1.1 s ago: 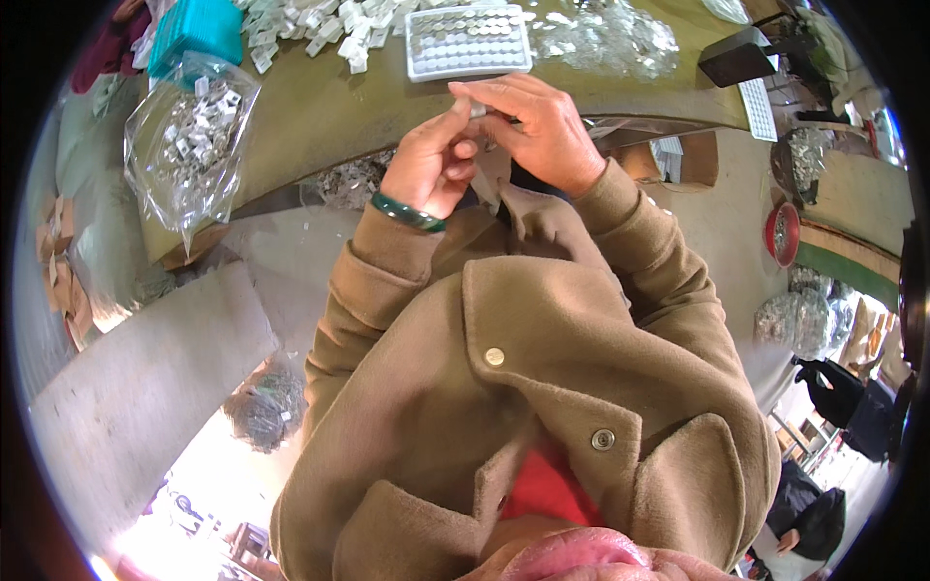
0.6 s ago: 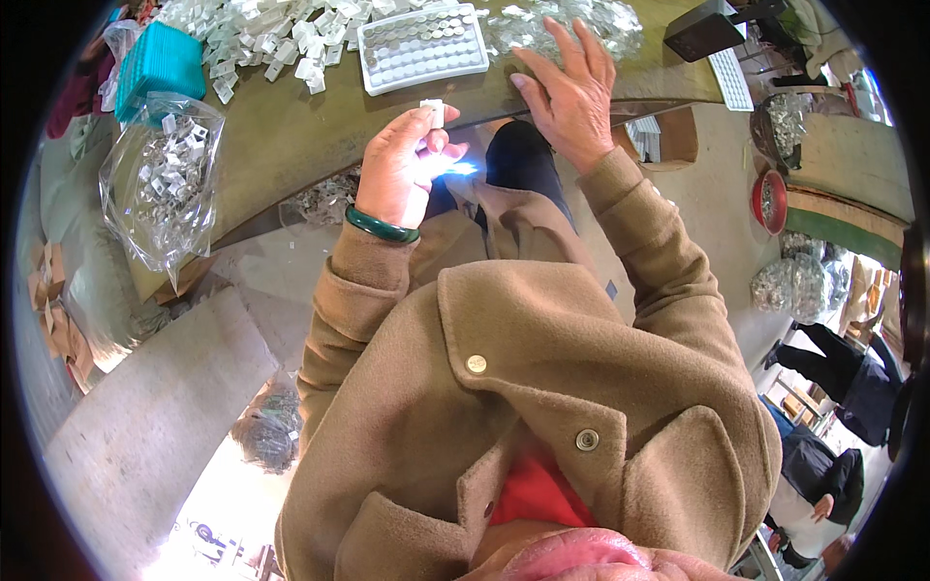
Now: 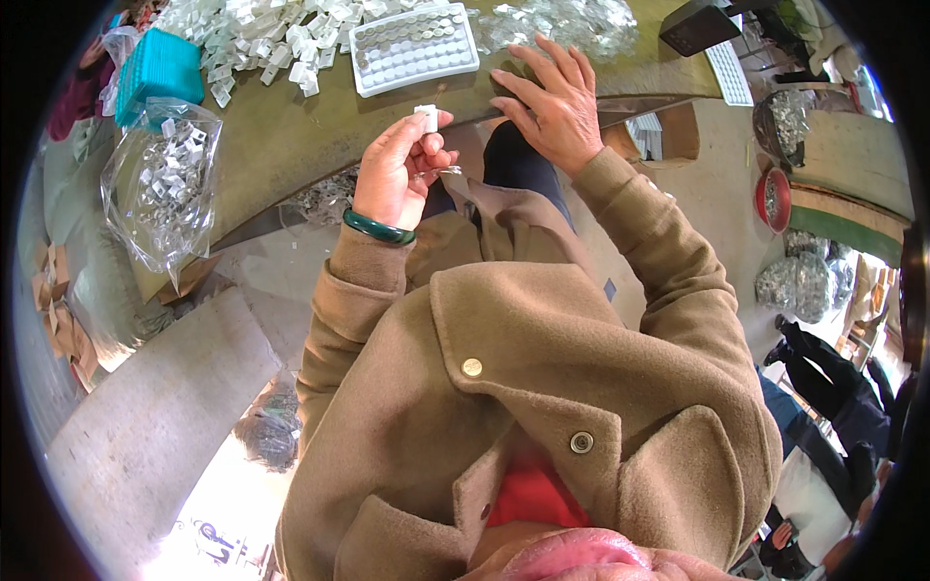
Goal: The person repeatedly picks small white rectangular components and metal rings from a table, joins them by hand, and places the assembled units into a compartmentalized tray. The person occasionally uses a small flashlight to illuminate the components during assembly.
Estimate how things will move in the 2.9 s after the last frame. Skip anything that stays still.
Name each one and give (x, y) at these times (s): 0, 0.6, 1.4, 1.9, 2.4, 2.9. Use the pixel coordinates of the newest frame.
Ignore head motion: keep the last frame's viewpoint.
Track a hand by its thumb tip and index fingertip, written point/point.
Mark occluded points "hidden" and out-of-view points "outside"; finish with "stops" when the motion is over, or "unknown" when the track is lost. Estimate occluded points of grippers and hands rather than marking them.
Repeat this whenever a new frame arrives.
small white rectangular component: (426, 118) (440, 121) (450, 124) (453, 125) (459, 121) (444, 122)
small clear LED light: (446, 170) (453, 174) (467, 177) (469, 174) (468, 173) (452, 174)
tiny clear plastic tab: hidden hidden (513, 99) (531, 96) (473, 115) hidden
left hand: (418, 116)/(443, 118) (431, 118)/(457, 121) (441, 120)/(466, 124) (436, 122)/(468, 124) (435, 119)/(462, 124) (425, 120)/(451, 130)
right hand: (500, 102)/(500, 73) (491, 106)/(489, 74) (529, 112)/(519, 102) (529, 96)/(527, 87) (479, 110)/(476, 104) (468, 121)/(462, 113)

